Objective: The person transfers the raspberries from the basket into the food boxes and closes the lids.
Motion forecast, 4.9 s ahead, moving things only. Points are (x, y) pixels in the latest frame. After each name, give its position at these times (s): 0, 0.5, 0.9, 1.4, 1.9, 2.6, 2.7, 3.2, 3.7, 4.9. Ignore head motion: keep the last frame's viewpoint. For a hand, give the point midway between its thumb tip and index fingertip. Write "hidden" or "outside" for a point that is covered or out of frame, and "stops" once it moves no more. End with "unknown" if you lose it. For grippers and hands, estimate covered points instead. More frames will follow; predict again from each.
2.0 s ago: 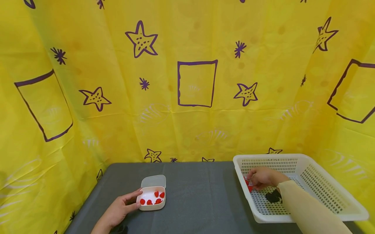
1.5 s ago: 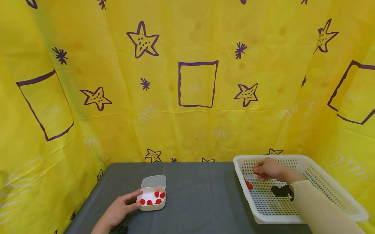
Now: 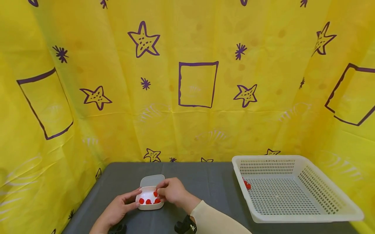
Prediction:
red raspberry: (248, 187) (248, 187) (248, 187) (248, 187) (248, 187) (248, 187) (248, 187) (248, 187) hidden (255, 149)
right hand: (153, 193) (153, 196) (154, 191) (196, 145) (249, 150) (250, 178) (250, 180) (244, 185) (241, 189) (253, 150)

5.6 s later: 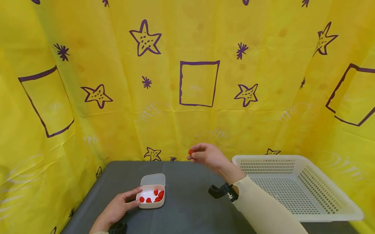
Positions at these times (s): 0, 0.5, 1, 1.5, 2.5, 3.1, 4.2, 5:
red raspberry: (191, 152) (159, 182) (157, 192) (152, 199) stops
right hand: (188, 155) (154, 185) (155, 195) (156, 190) (247, 145) (254, 174) (239, 187) (248, 185)

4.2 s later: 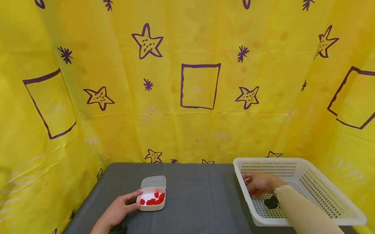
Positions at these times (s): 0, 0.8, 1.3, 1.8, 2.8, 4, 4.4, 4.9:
red raspberry: hidden (249, 180) (262, 169) (241, 158) (165, 191) hidden hidden hidden
right hand: (241, 190) (249, 187) (259, 168) (240, 158) (160, 191) (167, 169) (223, 142) (263, 164)

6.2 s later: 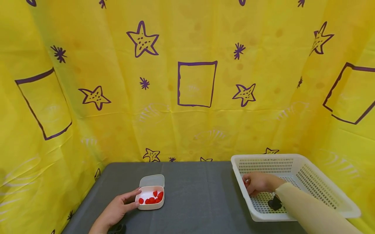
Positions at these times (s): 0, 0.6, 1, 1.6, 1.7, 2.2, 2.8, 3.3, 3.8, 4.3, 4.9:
red raspberry: (246, 183) (246, 184) (248, 183) (259, 157) (256, 151) (211, 142) (162, 178) (155, 194) (156, 197) stops
right hand: (243, 194) (246, 196) (248, 192) (257, 156) (253, 152) (209, 146) (157, 181) (150, 196) (153, 188) (181, 145) (252, 150)

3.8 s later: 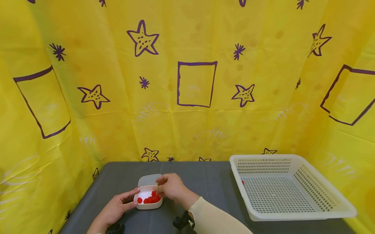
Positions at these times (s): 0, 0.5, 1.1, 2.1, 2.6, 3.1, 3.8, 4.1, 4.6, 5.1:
red raspberry: (243, 183) (243, 183) (243, 183) (243, 183) (243, 182) (243, 181) (251, 158) (239, 146) (192, 156) (160, 189)
right hand: (152, 187) (180, 145) (251, 150) (246, 187) (238, 190) (243, 188) (249, 159) (239, 146) (189, 158) (155, 192)

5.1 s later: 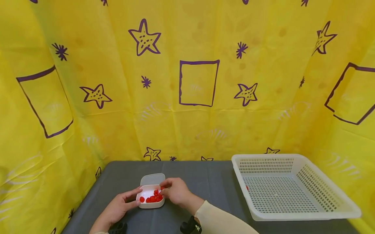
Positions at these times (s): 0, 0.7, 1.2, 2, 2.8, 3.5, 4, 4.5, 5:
red raspberry: (247, 188) (247, 188) (247, 188) (247, 188) hidden hidden (247, 184) (254, 165) (232, 145)
right hand: (157, 191) (154, 192) (161, 174) (250, 158) (245, 189) (243, 195) (245, 194) (251, 166) (232, 145)

